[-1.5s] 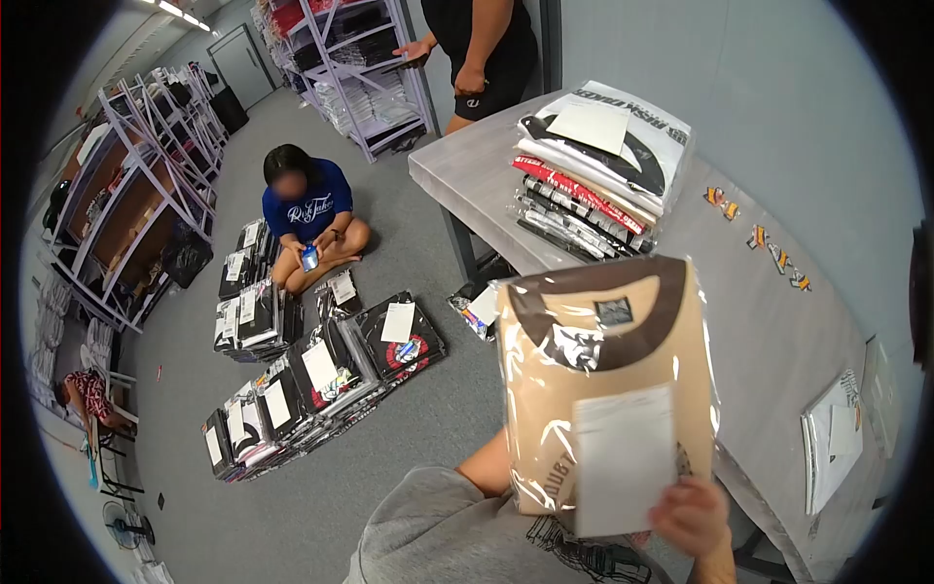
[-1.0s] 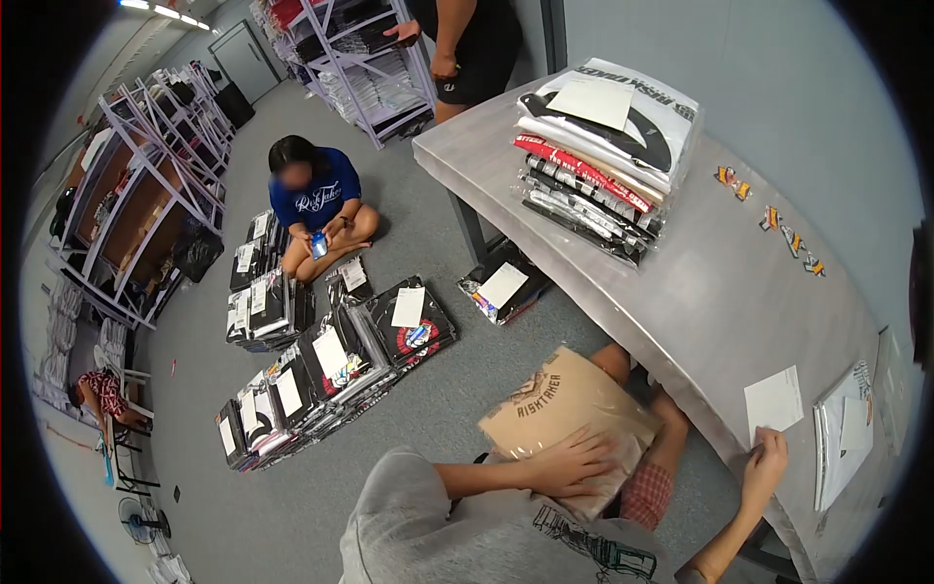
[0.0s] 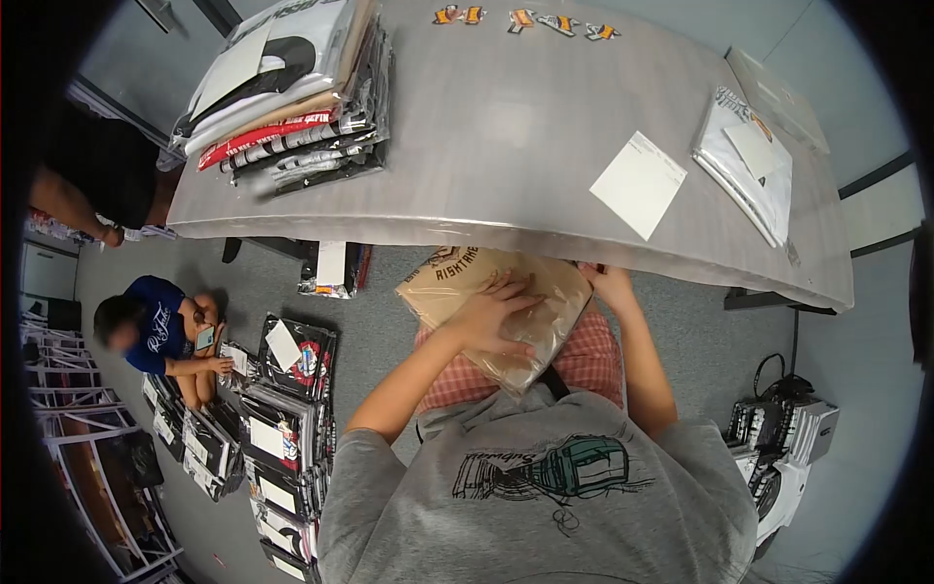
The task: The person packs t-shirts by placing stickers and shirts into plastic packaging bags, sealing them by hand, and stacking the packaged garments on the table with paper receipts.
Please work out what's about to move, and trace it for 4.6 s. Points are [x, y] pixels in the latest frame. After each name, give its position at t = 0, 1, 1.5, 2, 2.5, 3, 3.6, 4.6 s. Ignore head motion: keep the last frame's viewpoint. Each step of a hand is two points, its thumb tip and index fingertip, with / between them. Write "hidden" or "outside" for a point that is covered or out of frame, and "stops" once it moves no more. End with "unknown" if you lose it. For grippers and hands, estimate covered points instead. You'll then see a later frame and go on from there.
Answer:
tan t-shirt in clear plastic bag: [499, 310] [506, 322] [518, 329] [505, 324] [524, 319] [531, 306] [523, 306] [508, 380]
bunch of colorful stickers: [603, 31] [603, 31] [603, 31] [603, 31] [603, 31] [601, 33] [608, 44] [572, 279]
left hand: [528, 352]/[537, 293] [530, 299]/[540, 297] [540, 300]/[547, 296] [532, 298]/[538, 293] [538, 295]/[543, 284] [532, 276]/[538, 268] [556, 328]/[556, 296] [516, 230]/[509, 204]
right hand: [583, 262]/[588, 262] [579, 335]/[587, 324] [577, 416]/[581, 398] [543, 426]/[543, 419] [612, 90]/[607, 70] [606, 44]/[600, 24] [612, 57]/[611, 46] [598, 267]/[565, 253]

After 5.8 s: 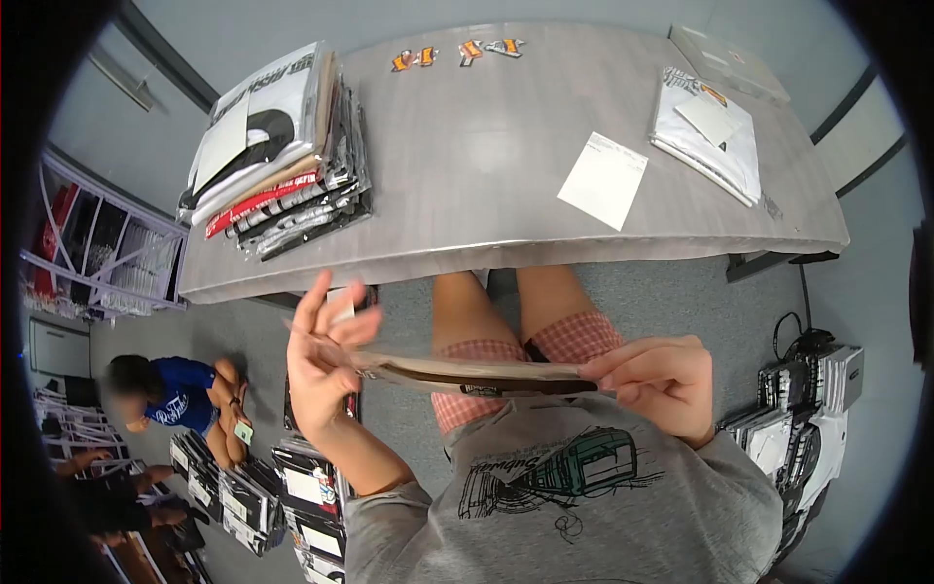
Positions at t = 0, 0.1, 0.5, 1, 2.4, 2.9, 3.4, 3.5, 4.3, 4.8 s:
tan t-shirt in clear plastic bag: [479, 375] [478, 370] [468, 176] [481, 162] [504, 363] [624, 475] [626, 477] [626, 479] [699, 131] [717, 113]
bunch of colorful stickers: hidden hidden [526, 279] hidden hidden hidden hidden hidden [727, 215] [736, 143]
left hand: [356, 388]/[326, 276] [342, 346]/[342, 301] [256, 8]/[266, 19] [400, 198]/[404, 219] [423, 432]/[445, 304] [460, 517]/[673, 480] [491, 532]/[681, 491] [500, 527]/[673, 487] [415, 296]/[432, 243] [469, 311]/[474, 304]
right hand: [612, 390]/[609, 379] [617, 377]/[612, 368] outside [589, 147]/[589, 156] [627, 321]/[603, 298] [654, 375]/[535, 339] [642, 433]/[540, 416] [645, 424]/[544, 418] [746, 198]/[741, 184] [750, 139]/[747, 143]

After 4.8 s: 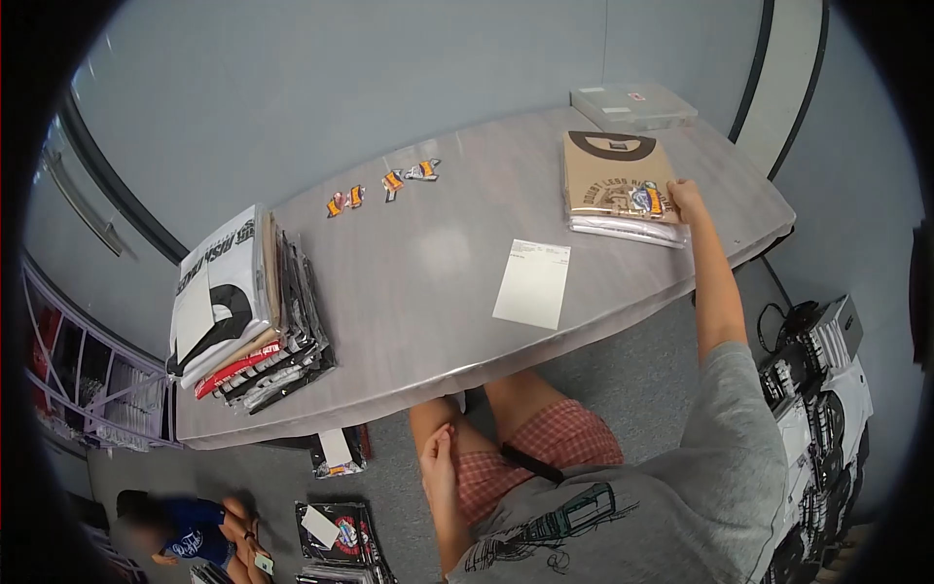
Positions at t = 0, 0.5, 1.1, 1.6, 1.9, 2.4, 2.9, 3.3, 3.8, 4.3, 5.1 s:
white paper receipt: [531, 283] [531, 283] [598, 138] [637, 177] stops
white black-collared t-shirt in clear plastic bag: [216, 289] [216, 289] [216, 289] [216, 289] [216, 291] [176, 225] [359, 358] [467, 456] [481, 437] stops
white paper receipt: [193, 314] [193, 314] [193, 314] [193, 314] [190, 316] [288, 290] [422, 261] [525, 243] [516, 269] [507, 269] [507, 269]
left hand: [442, 432]/[446, 424] [456, 431]/[456, 427] [456, 433]/[455, 428] [455, 432]/[453, 427] [453, 436]/[453, 430] [447, 439]/[447, 432] [345, 506]/[322, 473] [399, 512]/[402, 487] [422, 474]/[397, 464] [472, 433]/[431, 400] [477, 426]/[460, 396]
right hand: [665, 179]/[664, 185] [614, 200]/[636, 181] [636, 183]/[614, 157] [395, 262]/[381, 206] [214, 373]/[192, 323] [187, 234]/[175, 222] [462, 288]/[441, 255] [570, 279]/[563, 265] [558, 300]/[544, 284] [530, 318]/[534, 312] [534, 411]/[547, 409]

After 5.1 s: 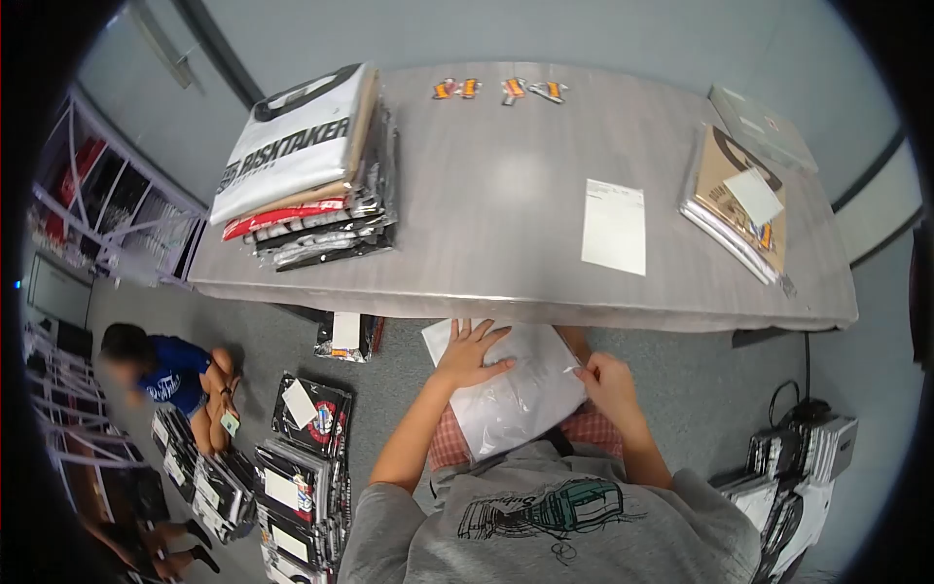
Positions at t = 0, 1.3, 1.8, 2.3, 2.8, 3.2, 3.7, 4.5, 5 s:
bunch of colorful stickers: [549, 91] [549, 91] [549, 91] [549, 91] [549, 91] [549, 91] [547, 90] [546, 103] [550, 111]
right hand: [577, 373]/[589, 376] [528, 451]/[530, 448] [294, 239]/[261, 381] unknown

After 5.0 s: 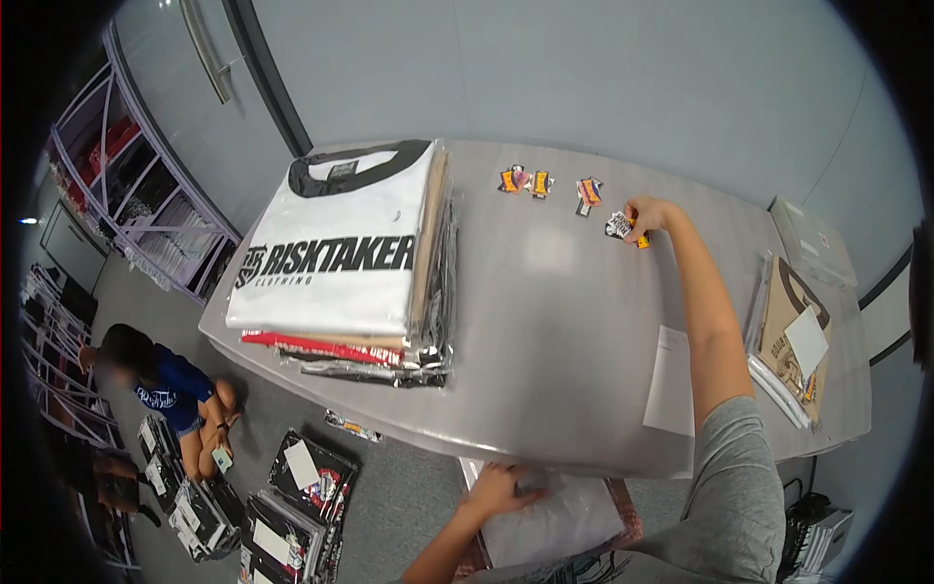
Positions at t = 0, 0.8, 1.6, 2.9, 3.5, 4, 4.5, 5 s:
white black-collared t-shirt in clear plastic bag: [546, 514] [538, 516] outside outside outside [654, 430] [577, 409] [567, 409]
bunch of colorful stickers: [626, 228] [637, 253] outside hidden hidden hidden hidden hidden
left hand: [541, 489]/[534, 463] outside/[586, 564] outside outside/[417, 542] [379, 563]/[402, 543] [114, 210]/[338, 170] [481, 450]/[483, 462] [481, 454]/[487, 457]
right hand: [628, 244]/[628, 219] [629, 247]/[630, 239] [611, 573]/[600, 560] outside [660, 549]/[661, 538] [899, 255]/[871, 232] [660, 443]/[662, 443] [637, 459]/[641, 443]

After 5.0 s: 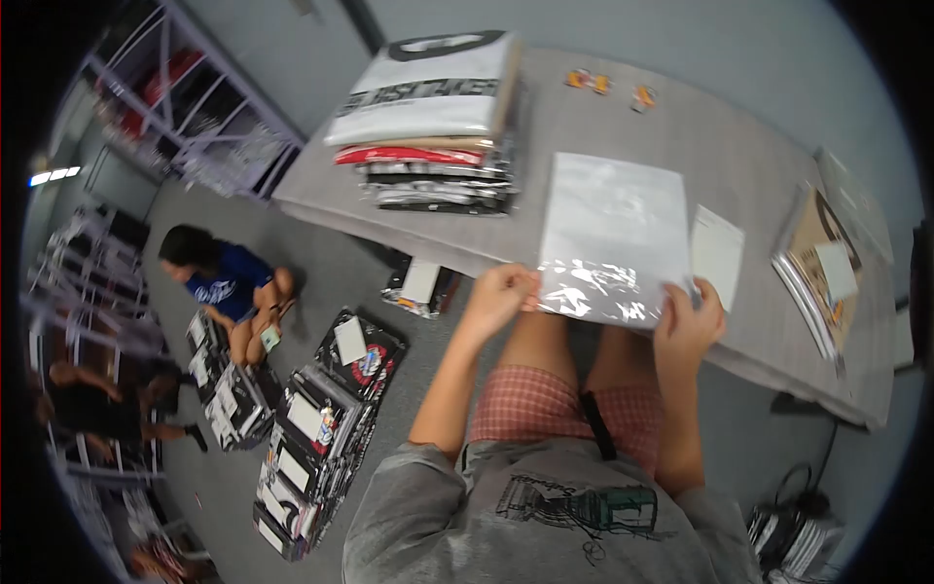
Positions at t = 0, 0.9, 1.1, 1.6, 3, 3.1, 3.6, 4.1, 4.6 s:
white black-collared t-shirt in clear plastic bag: [613, 238] [606, 243] [607, 240] [602, 237] [578, 521] [595, 514] [654, 539] [604, 414] [664, 429]
left hand: [533, 277]/[538, 284] [530, 278]/[535, 289] [531, 263]/[529, 281] [532, 265]/[534, 288] [489, 564]/outside [491, 562]/outside [546, 547]/[663, 581] [535, 507]/[612, 464] [613, 427]/[648, 391]
right hand: [673, 303]/[677, 283] [708, 291]/[705, 302] [700, 287]/[701, 297] [664, 307]/[649, 283] [751, 489]/[696, 429] [713, 466]/[649, 408] [593, 478]/[558, 465] [595, 396]/[576, 384] [704, 435]/[709, 403]

